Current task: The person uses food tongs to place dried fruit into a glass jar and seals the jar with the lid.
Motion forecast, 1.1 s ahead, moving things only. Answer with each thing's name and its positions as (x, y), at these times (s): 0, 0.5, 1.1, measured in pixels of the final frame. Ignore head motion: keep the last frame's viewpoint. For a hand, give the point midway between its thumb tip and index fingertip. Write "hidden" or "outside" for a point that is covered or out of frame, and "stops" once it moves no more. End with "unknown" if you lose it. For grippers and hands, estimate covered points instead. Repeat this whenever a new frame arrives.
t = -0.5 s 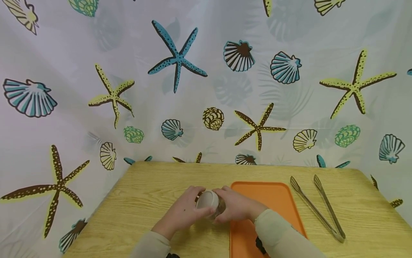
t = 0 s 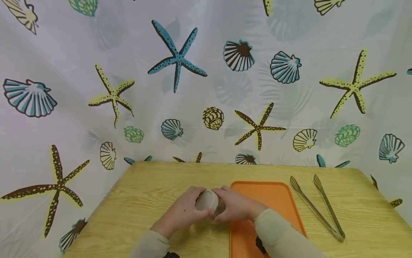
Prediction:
glass jar with dried fruit: (218, 208) (216, 210) (213, 214)

